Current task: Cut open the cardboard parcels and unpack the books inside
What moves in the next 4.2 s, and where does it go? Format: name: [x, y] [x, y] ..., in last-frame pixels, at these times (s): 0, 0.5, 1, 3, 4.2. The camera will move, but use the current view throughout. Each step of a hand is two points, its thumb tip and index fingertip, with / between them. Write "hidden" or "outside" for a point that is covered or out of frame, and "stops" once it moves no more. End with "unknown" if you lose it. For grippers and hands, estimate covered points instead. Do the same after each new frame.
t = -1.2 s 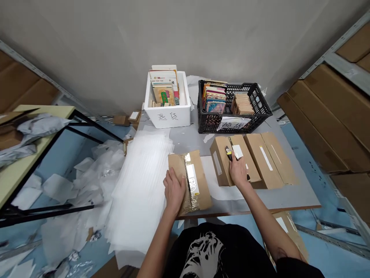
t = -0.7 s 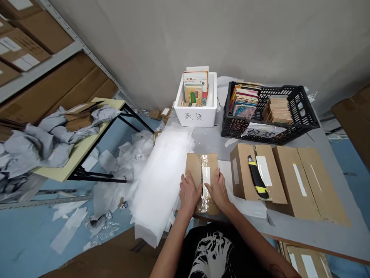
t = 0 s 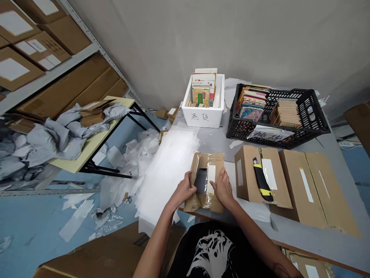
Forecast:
small taped cardboard parcel: [205, 182] [201, 184] [206, 182] [196, 181] [198, 180]
black and yellow utility knife: [262, 180] [262, 180] [262, 180] [262, 180] [230, 205]
left hand: [193, 187]/[193, 173] [183, 184]/[175, 168] [192, 183]/[189, 174] [195, 198]/[178, 188] [209, 179]/[220, 172]
right hand: [212, 180]/[223, 167] [208, 182]/[222, 168] [213, 183]/[220, 168] [215, 187]/[213, 171] [231, 214]/[226, 198]

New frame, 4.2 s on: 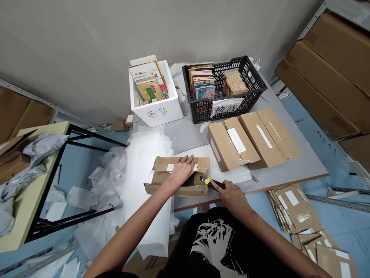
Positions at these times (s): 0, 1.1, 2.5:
black and yellow utility knife: [216, 184] [220, 177] [250, 152]
left hand: [190, 170]/[198, 159] [191, 166]/[197, 160] [177, 191]/[177, 174]
right hand: [219, 191]/[211, 180] [227, 183]/[217, 173] [189, 185]/[195, 178]

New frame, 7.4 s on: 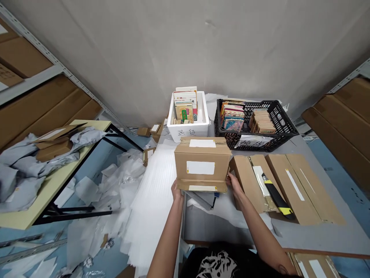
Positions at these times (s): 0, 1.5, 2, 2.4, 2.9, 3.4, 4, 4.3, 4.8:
small taped cardboard parcel: [202, 164] [192, 175] [201, 193] [218, 209] [221, 209] [214, 210] [205, 206] [206, 202] [208, 199]
black and yellow utility knife: [276, 196] [276, 196] [276, 196] [276, 196] [277, 195] [274, 187] [226, 190] [212, 185] [203, 186]
left hand: [181, 178]/[181, 177] [148, 191]/[151, 181] [158, 189]/[163, 183] [178, 184]/[185, 183] [198, 190]/[194, 182] [197, 196]/[194, 189] [190, 188]/[189, 183] [191, 180]/[190, 176] [190, 179]/[190, 176]

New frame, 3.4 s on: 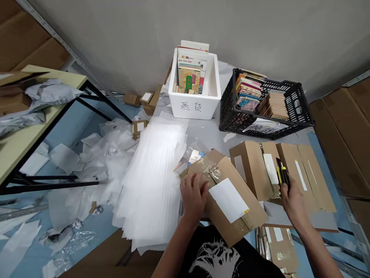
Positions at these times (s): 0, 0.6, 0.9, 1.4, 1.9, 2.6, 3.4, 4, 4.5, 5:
small taped cardboard parcel: [225, 198] [213, 192] [213, 187] [215, 185] [215, 185] [216, 186] [215, 185] [213, 183] [206, 186] [197, 194]
black and yellow utility knife: [283, 176] [234, 176] [218, 169] [206, 170] [207, 171] [208, 177] [227, 208] [252, 242] [260, 212] [221, 162]
left hand: [205, 182]/[201, 173] [196, 171]/[195, 166] [195, 162]/[194, 158] [194, 162]/[194, 158] [195, 161]/[194, 158] [194, 162]/[194, 158] [194, 162]/[192, 157] [192, 159]/[190, 154] [180, 164]/[177, 162] [166, 200]/[156, 188]
right hand: [281, 184]/[283, 173] [234, 184]/[235, 170] [219, 174]/[216, 158] [216, 182]/[204, 162] [217, 183]/[204, 163] [218, 190]/[209, 171] [244, 232]/[228, 204] [266, 265]/[252, 230] [260, 217]/[264, 197] [225, 169]/[221, 154]

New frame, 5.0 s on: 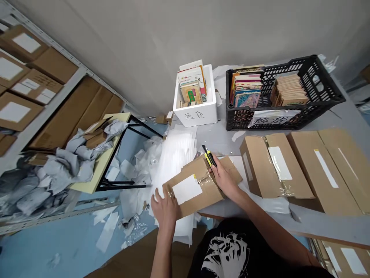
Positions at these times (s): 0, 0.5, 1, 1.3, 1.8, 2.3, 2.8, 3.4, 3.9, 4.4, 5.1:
small taped cardboard parcel: [194, 188] [199, 181] [197, 182] [197, 182] [197, 184] [198, 186] [198, 182] [201, 187] [201, 188] [201, 187] [202, 183]
black and yellow utility knife: [210, 160] [230, 178] [225, 182] [227, 188] [231, 196] [238, 211] [281, 172] stops
left hand: [172, 192]/[166, 183] [185, 178]/[180, 169] [185, 179]/[180, 169] [186, 178]/[180, 169] [187, 179]/[180, 170] [188, 180]/[181, 170] [190, 180]/[184, 169] [201, 189]/[191, 169] [189, 183]/[198, 172] [186, 180]/[196, 170] [208, 177]/[208, 163]
right hand: [213, 165]/[212, 153] [231, 174]/[225, 164] [227, 179]/[219, 171] [229, 184]/[222, 176] [233, 192]/[224, 182] [237, 207]/[228, 195] [285, 189]/[276, 169] [218, 186]/[226, 176] [220, 186]/[224, 179] [221, 185]/[224, 176] [265, 178]/[269, 168]

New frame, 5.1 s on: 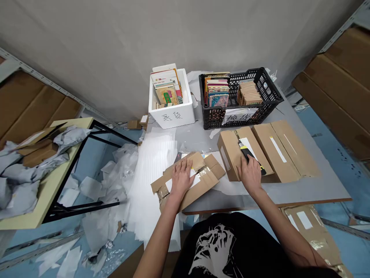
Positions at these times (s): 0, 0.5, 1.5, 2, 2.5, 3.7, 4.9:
small taped cardboard parcel: [186, 181] [189, 179] [190, 180] [190, 181] [190, 179] [192, 183] [178, 166]
black and yellow utility knife: [251, 158] [238, 168] [222, 166] [222, 166] [245, 147] [257, 157] [257, 157]
left hand: [192, 173]/[191, 161] [192, 170]/[188, 159] [190, 177]/[190, 163] [189, 177]/[190, 164] [188, 178]/[190, 164] [189, 169]/[190, 162] [164, 159]/[145, 149]
right hand: [240, 165]/[242, 156] [240, 171]/[233, 158] [225, 171]/[218, 166] [225, 171]/[217, 165] [248, 152]/[243, 144] [212, 174]/[211, 170] [182, 167]/[183, 142]

